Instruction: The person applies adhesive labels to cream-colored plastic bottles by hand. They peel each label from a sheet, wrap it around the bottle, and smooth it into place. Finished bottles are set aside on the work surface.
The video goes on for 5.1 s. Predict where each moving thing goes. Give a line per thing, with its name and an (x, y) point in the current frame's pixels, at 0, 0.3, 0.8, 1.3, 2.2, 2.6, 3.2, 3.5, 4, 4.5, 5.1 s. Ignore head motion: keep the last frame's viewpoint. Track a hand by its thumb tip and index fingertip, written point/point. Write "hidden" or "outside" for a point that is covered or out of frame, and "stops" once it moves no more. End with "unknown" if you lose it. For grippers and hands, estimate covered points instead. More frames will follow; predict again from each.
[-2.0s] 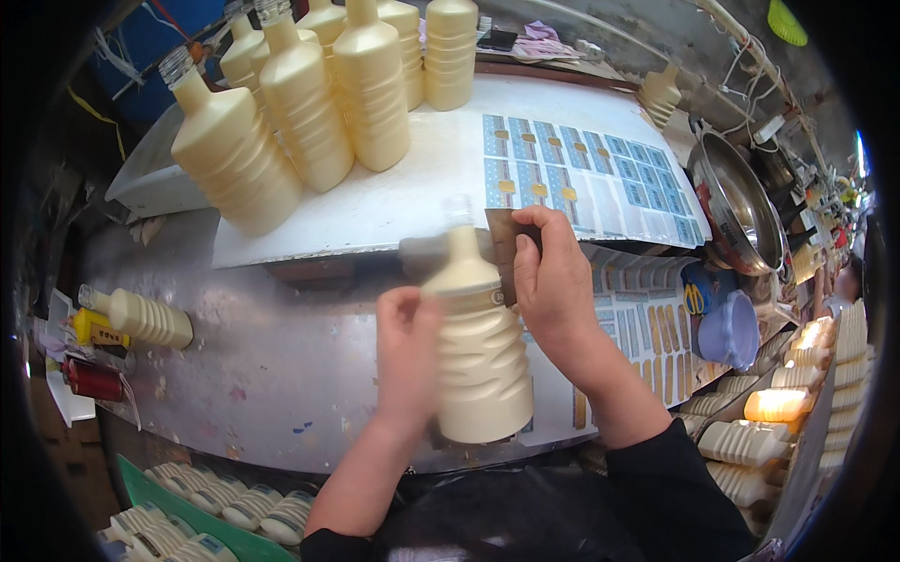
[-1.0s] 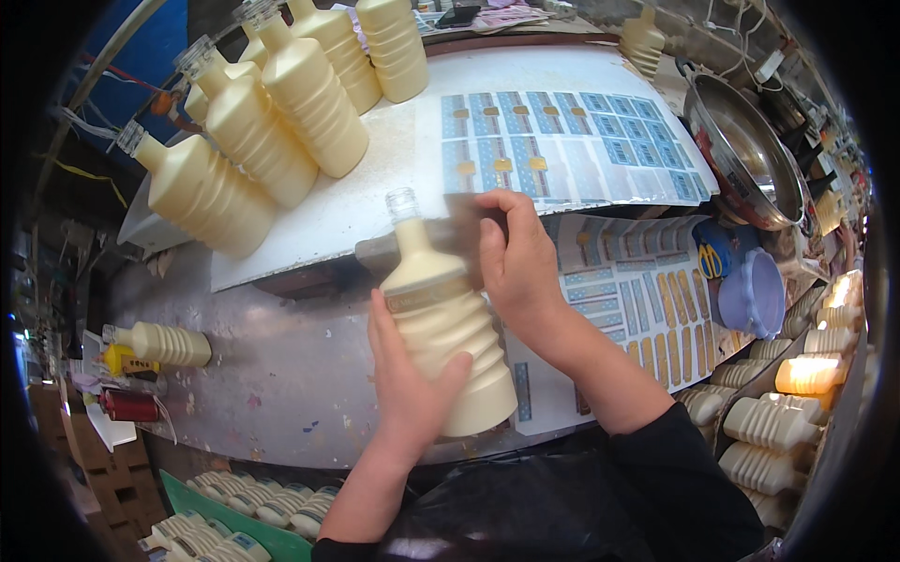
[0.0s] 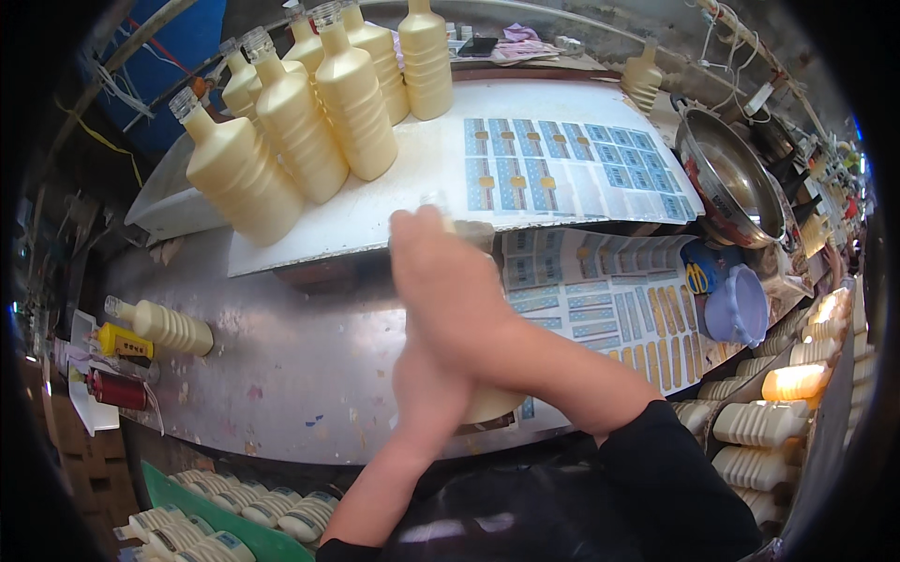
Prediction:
cream ribbed bottle: (475, 351) (455, 332) (468, 319) (464, 321) (457, 320) (456, 321) (453, 316) stops
brown squeegee card: (439, 224) (421, 220) (467, 228) (489, 238) (600, 260) (618, 273) (566, 292) hidden hidden hidden (534, 423)
blue label with gold emblem: (543, 184) (543, 184) (543, 184) (543, 184) (543, 184) (543, 184) (546, 196) (547, 203) (467, 403) (476, 386) (474, 384)
blue barcode label: hidden hidden hidden hidden (617, 204) (606, 189) stops
left hand: (485, 342)/(432, 299) (488, 336)/(428, 294) (482, 346)/(417, 281) (484, 342)/(403, 282) (464, 381)/(403, 324) (465, 383)/(403, 325) (462, 371)/(405, 317) (461, 389)/(412, 342) (464, 408)/(418, 346) (452, 377)/(415, 345) (446, 380)/(416, 345)
right hand: (411, 248)/(413, 236) (441, 239)/(437, 220) (486, 225)/(483, 206) (504, 229)/(505, 207) (610, 210)/(607, 203) (621, 225)/(613, 210) (554, 238)/(551, 200) (569, 236)/(560, 229) (521, 413)/(513, 406) (537, 390)/(516, 382) (497, 374)/(498, 341)

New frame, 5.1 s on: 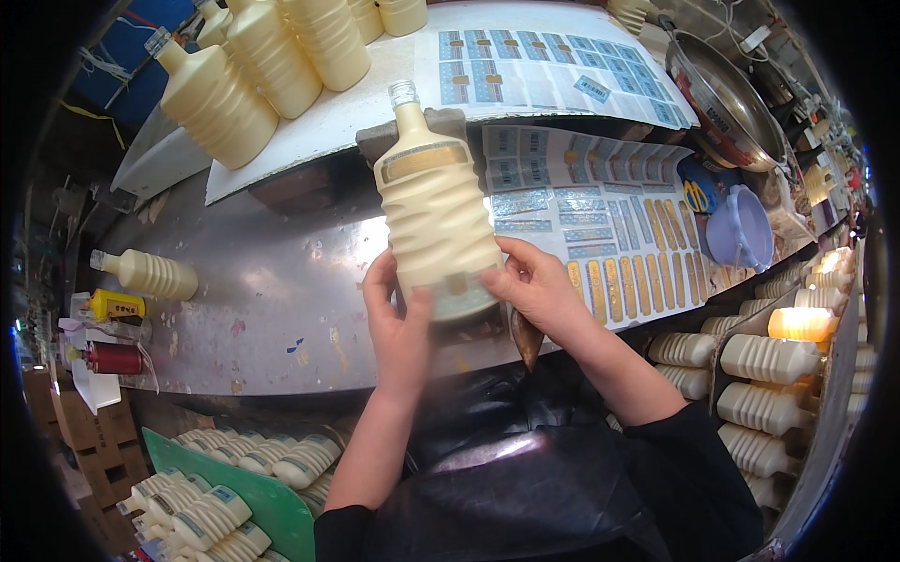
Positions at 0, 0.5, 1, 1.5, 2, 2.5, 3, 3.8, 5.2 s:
brown squeegee card: (526, 334) (525, 335) (520, 340) (522, 338) (521, 337) (532, 336) (523, 341) (544, 324) (525, 343)
left hand: (424, 284)/(394, 253) (425, 286)/(393, 252) (424, 289)/(390, 250) (426, 289)/(391, 251) (430, 289)/(392, 252) (399, 291)/(392, 258) (417, 292)/(398, 259) (470, 311)/(409, 259) (423, 296)/(394, 260)
right hand: (480, 277)/(482, 246) (479, 278)/(483, 247) (476, 284)/(481, 244) (476, 282)/(481, 245) (477, 279)/(482, 246) (491, 275)/(483, 244) (480, 286)/(487, 243) (519, 257)/(499, 249) (484, 287)/(482, 247)

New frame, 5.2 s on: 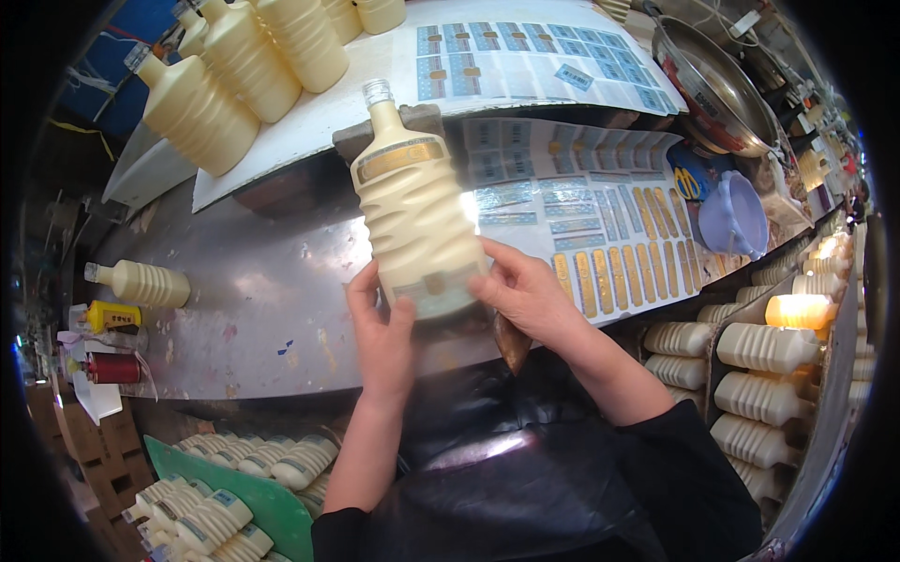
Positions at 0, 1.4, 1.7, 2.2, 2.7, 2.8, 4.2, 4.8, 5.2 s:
brown squeegee card: (512, 339) (455, 284) (418, 334) (504, 298) (504, 290) (505, 286) (463, 298) (470, 311) (487, 303)
left hand: (405, 294)/(377, 259) (446, 299)/(371, 254) (389, 291)/(381, 258) (403, 290)/(382, 261) (401, 291)/(383, 260) (401, 293)/(382, 260) (450, 305)/(399, 265) (446, 305)/(396, 265) (434, 313)/(380, 272)
right hand: (467, 283)/(466, 243) (468, 285)/(456, 254) (455, 353)/(433, 339) (511, 286)/(521, 264) (510, 273)/(512, 255) (515, 272)/(516, 252) (469, 312)/(460, 284) (485, 291)/(487, 267) (497, 284)/(501, 261)

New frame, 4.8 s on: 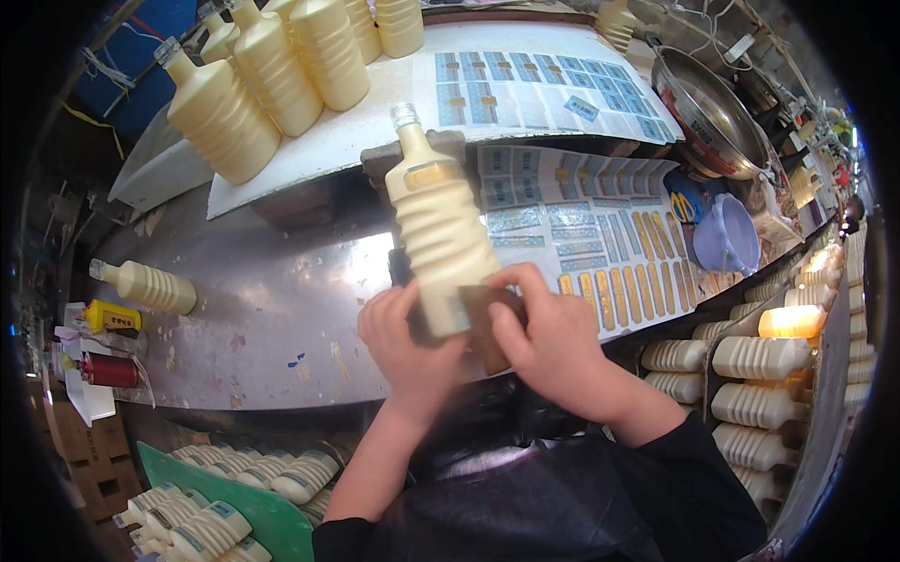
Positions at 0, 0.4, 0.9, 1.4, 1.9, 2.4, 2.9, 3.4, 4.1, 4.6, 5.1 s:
brown squeegee card: (488, 325) (501, 318) (507, 314) (500, 317) (499, 308) (540, 304) (592, 210) (594, 189) (610, 282) hidden hidden
left hand: (460, 321)/(416, 281) (447, 329)/(398, 287) (417, 300)/(389, 279) (407, 300)/(388, 278) (439, 328)/(403, 279) (434, 319)/(432, 273) (448, 325)/(424, 274) (443, 310)/(406, 265) (439, 307)/(395, 259) (467, 335)/(460, 313) (499, 340)/(517, 332)
right hand: (502, 306)/(504, 284) (511, 301)/(514, 279) (518, 295)/(521, 279) (509, 299)/(511, 281) (510, 293)/(508, 278) (525, 261)/(511, 270) (593, 158)/(587, 146) (592, 143)/(585, 137) (594, 234)/(591, 226) (531, 335)/(522, 317) (528, 367)/(526, 334)

